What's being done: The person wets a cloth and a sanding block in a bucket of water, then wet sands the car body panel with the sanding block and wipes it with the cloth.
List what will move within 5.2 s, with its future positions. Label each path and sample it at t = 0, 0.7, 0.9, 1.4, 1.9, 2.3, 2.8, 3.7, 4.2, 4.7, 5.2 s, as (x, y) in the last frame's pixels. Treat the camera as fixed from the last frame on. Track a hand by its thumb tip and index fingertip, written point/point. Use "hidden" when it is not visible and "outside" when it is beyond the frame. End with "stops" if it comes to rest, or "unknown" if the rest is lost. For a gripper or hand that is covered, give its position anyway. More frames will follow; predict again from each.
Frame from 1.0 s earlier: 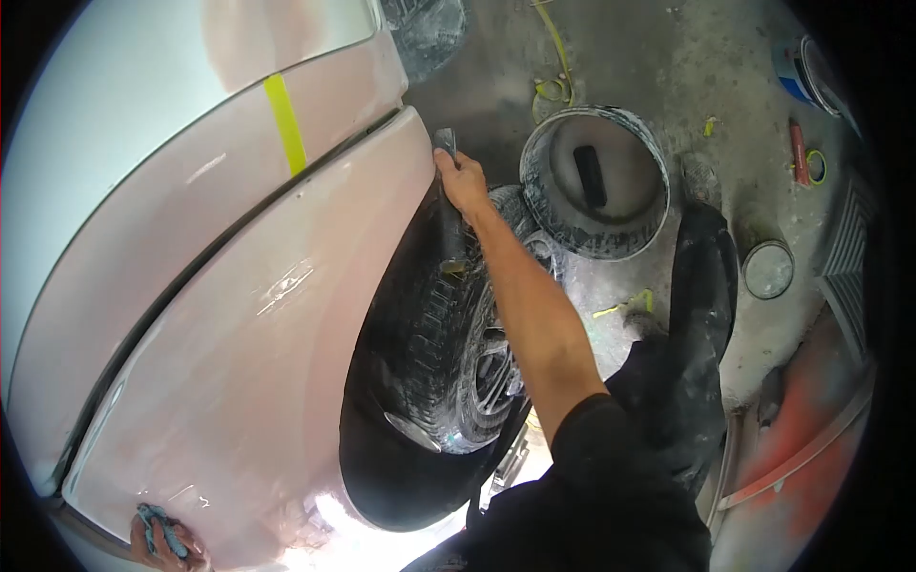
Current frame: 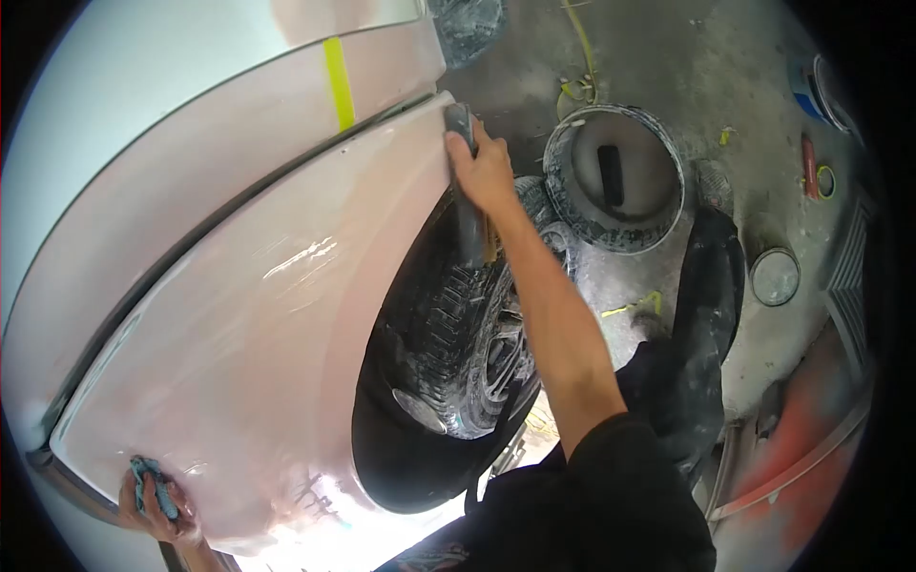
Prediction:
long grey sanding block: (469, 189) (385, 293) (456, 202) (470, 186) (471, 178) (463, 191) (477, 179) (480, 172) (468, 188) (466, 186) (473, 192)
right hand: (444, 148)/(467, 121) (375, 299)/(392, 235) (435, 161)/(462, 129) (454, 137)/(472, 121) (455, 131)/(475, 114) (446, 149)/(472, 128) (457, 129)/(473, 123) (463, 118)/(467, 120) (450, 140)/(472, 119) (442, 139)/(469, 112) (455, 142)/(481, 123)

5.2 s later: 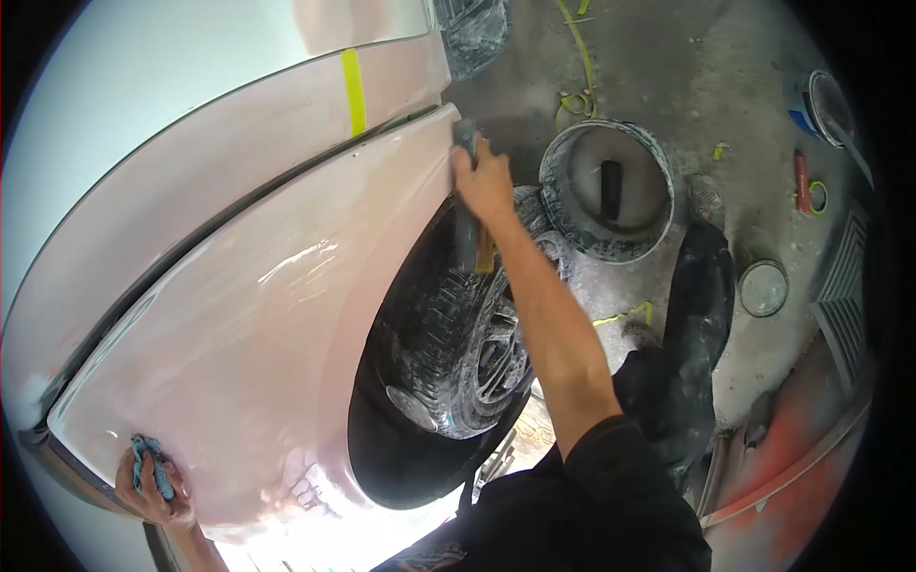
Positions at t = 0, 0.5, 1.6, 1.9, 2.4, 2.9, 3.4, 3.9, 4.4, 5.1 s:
long grey sanding block: (471, 199) (463, 203) (403, 267) (466, 197) (466, 197) (471, 198) (477, 206) (470, 214) (451, 218) (443, 209)
right hand: (456, 152)/(482, 134) (449, 159)/(474, 136) (381, 293)/(400, 231) (454, 157)/(479, 131) (452, 156)/(474, 131) (458, 158)/(473, 138) (462, 165)/(473, 151) (458, 177)/(479, 155) (434, 182)/(462, 152) (425, 195)/(450, 153)

